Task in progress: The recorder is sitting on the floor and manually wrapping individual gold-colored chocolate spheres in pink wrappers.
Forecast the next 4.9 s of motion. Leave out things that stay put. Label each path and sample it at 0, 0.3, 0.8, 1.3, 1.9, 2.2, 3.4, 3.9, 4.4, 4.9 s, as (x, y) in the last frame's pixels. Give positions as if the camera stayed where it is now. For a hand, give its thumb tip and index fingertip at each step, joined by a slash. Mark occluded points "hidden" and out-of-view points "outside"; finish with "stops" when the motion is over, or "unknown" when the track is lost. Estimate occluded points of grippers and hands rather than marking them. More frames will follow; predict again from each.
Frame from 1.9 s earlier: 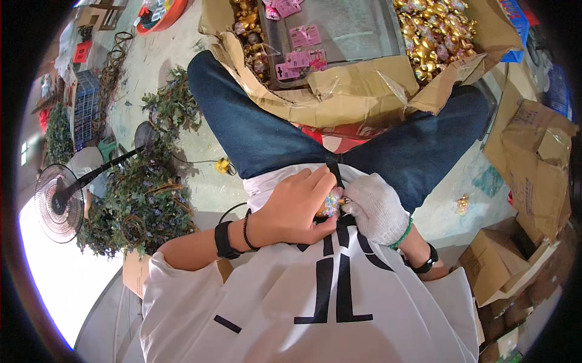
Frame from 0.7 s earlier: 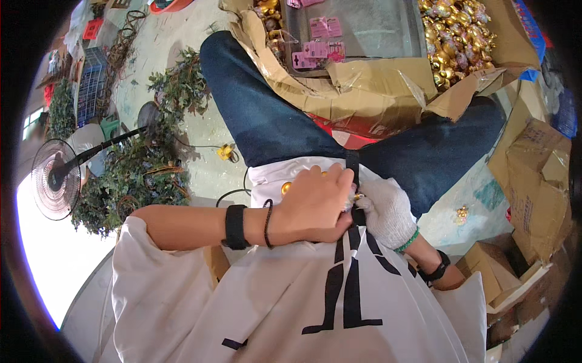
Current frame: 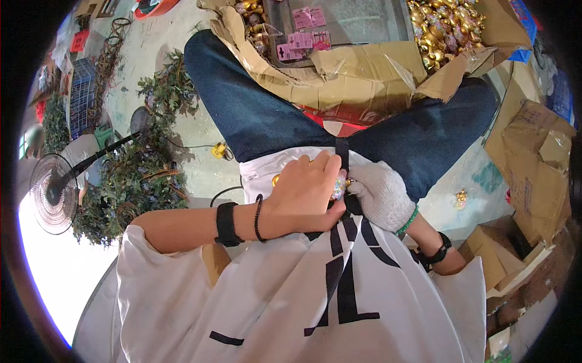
gold foil-wrapped chocolate figure: (333, 187) (334, 188) (315, 180) (315, 176) (321, 172) (324, 175) (331, 188) stops
left hand: (337, 200)/(333, 172) (336, 201)/(332, 174) (333, 197)/(328, 176) (331, 192)/(324, 169) (331, 188)/(324, 162) (333, 195)/(327, 160) (336, 202)/(334, 169) (337, 201)/(334, 166) (335, 201)/(333, 169) (335, 202)/(332, 176)
right hand: (353, 186)/(353, 182) (354, 188)/(354, 184) (347, 185)/(348, 182) (339, 175)/(340, 179) (339, 178)/(337, 181) (344, 187)/(349, 182) (354, 192)/(358, 187) (346, 192)/(351, 187) (351, 190)/(352, 182) (349, 193)/(350, 189)

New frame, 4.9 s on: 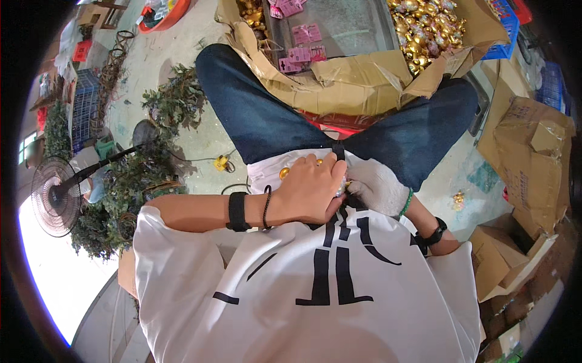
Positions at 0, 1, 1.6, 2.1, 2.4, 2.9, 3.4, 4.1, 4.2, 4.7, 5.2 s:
gold foil-wrapped chocolate figure: (333, 184) (330, 160) (436, 72) hidden hidden hidden hidden hidden hidden hidden hidden
left hand: (336, 196)/(333, 172) (339, 175)/(329, 151) (318, 94)/(330, 44) (280, 56)/(278, 57) (271, 58)/(268, 61) (284, 57)/(280, 57) (284, 54)/(281, 53) (291, 57)/(289, 56) (297, 53)/(293, 52) (299, 42)/(293, 45) (294, 138)/(299, 141)
right hand: (349, 186)/(350, 183) (361, 153)/(349, 160) (407, 139)/(423, 121) (375, 34)/(380, 29) (275, 70)/(275, 66) (280, 79)/(274, 74) (290, 81)/(284, 77) (293, 89)/(289, 83) (296, 90)/(291, 85) (320, 88)/(314, 88) (277, 92)/(279, 90)

